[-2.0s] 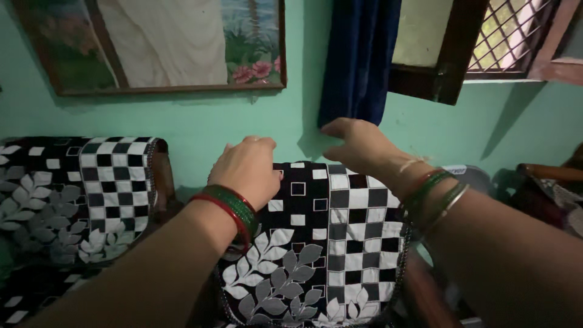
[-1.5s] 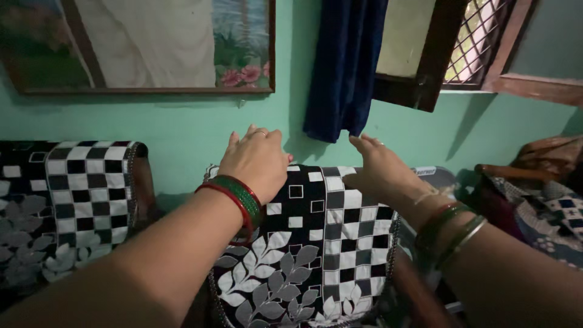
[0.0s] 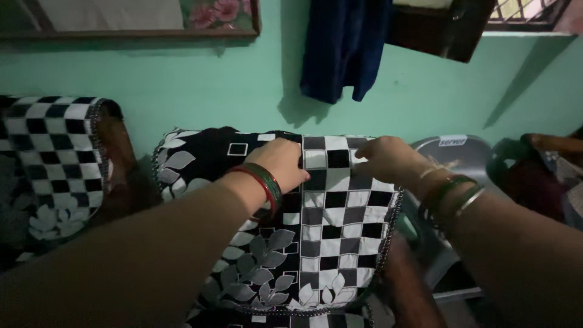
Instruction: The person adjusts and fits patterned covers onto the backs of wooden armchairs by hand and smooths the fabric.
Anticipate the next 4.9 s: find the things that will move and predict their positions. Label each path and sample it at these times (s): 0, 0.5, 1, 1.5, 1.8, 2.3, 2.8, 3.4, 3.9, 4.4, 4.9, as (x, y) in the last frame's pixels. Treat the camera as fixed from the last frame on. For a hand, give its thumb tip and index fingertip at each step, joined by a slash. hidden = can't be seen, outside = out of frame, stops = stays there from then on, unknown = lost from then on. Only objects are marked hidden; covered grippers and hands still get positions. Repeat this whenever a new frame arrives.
black-and-white patterned backrest cover: (287, 220) (292, 218) (288, 211) (285, 210) (282, 208) (280, 207) (277, 206) (273, 210) (275, 206) stops
left hand: (308, 175)/(295, 167) (286, 164)/(282, 159) (278, 138)/(281, 133) (270, 154)/(272, 146) (263, 132)/(263, 128) (212, 157)/(202, 146) (229, 151)/(223, 135) (212, 155)/(207, 151) (270, 169)/(254, 134) stops
right hand: (352, 171)/(358, 159) (354, 163)/(356, 156) (351, 144)/(355, 139) (340, 156)/(345, 150) (325, 133)/(332, 124) (276, 158)/(277, 150) (256, 166)/(260, 133) (303, 157)/(307, 150) (313, 149)/(327, 135) stops

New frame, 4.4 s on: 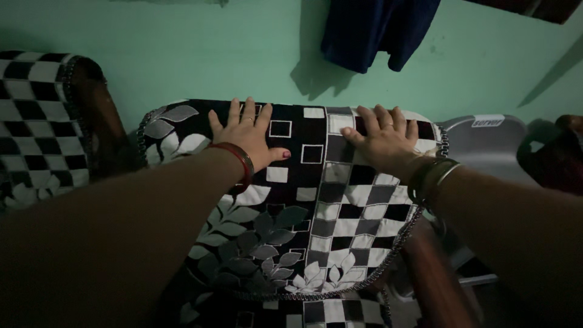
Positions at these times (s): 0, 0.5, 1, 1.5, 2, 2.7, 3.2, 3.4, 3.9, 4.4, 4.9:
black-and-white patterned backrest cover: (291, 195) (291, 192) (291, 190) (289, 189) (289, 190) (285, 194) (277, 220) (273, 223) (269, 232) (277, 225) (282, 214)
wooden armchair: (293, 292) (293, 292) (293, 292) (293, 292) (293, 292) (293, 292) (293, 292) (293, 292) (293, 292) (293, 292) (283, 306)
left hand: (289, 152)/(268, 106) (288, 150)/(265, 104) (288, 147)/(265, 103) (288, 146)/(265, 104) (286, 145)/(265, 103) (267, 145)/(259, 108) (257, 169)/(245, 110) (254, 189)/(244, 128) (262, 212)/(261, 162) (276, 184)/(263, 142) (254, 177)/(257, 128)
right hand: (346, 130)/(360, 109) (343, 127)/(356, 107) (342, 126)/(356, 106) (341, 125)/(354, 104) (340, 125)/(353, 105) (321, 75)/(317, 79) (341, 122)/(351, 78) (355, 148)/(371, 106) (364, 213)/(379, 172) (357, 192)/(371, 147) (339, 194)/(339, 139)

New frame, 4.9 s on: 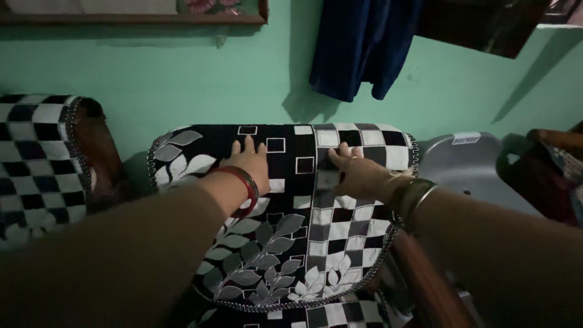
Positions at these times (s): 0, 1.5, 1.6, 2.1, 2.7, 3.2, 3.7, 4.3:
black-and-white patterned backrest cover: (287, 214) (288, 201) (289, 201) (292, 202) (287, 201) (287, 197) stops
wooden armchair: (291, 302) (294, 287) (294, 287) (295, 285) (292, 279) (293, 279) (298, 281) (300, 284)
right hand: (335, 193)/(331, 148) (348, 180)/(325, 143) (346, 180)/(324, 139) (348, 182)/(328, 139) (346, 168)/(327, 137) (350, 166)/(326, 135) (352, 169)/(326, 137) (350, 176)/(326, 137)

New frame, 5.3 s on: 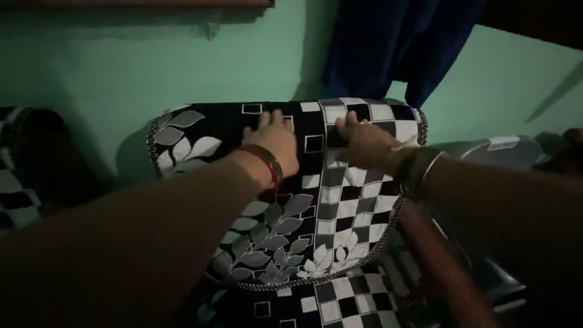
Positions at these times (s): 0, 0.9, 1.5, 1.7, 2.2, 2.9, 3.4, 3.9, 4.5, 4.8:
black-and-white patterned backrest cover: (293, 190) (284, 195) (302, 181) (301, 189) stops
left hand: (286, 161)/(286, 119) (288, 178)/(296, 137) (316, 172)/(315, 141) (316, 191)/(319, 155) (267, 318)/(268, 236) outside outside outside outside outside
right hand: (340, 159)/(340, 116) (350, 154)/(335, 120) (335, 139)/(331, 109) (331, 117)/(331, 75) (236, 126)/(222, 25) outside outside outside outside outside

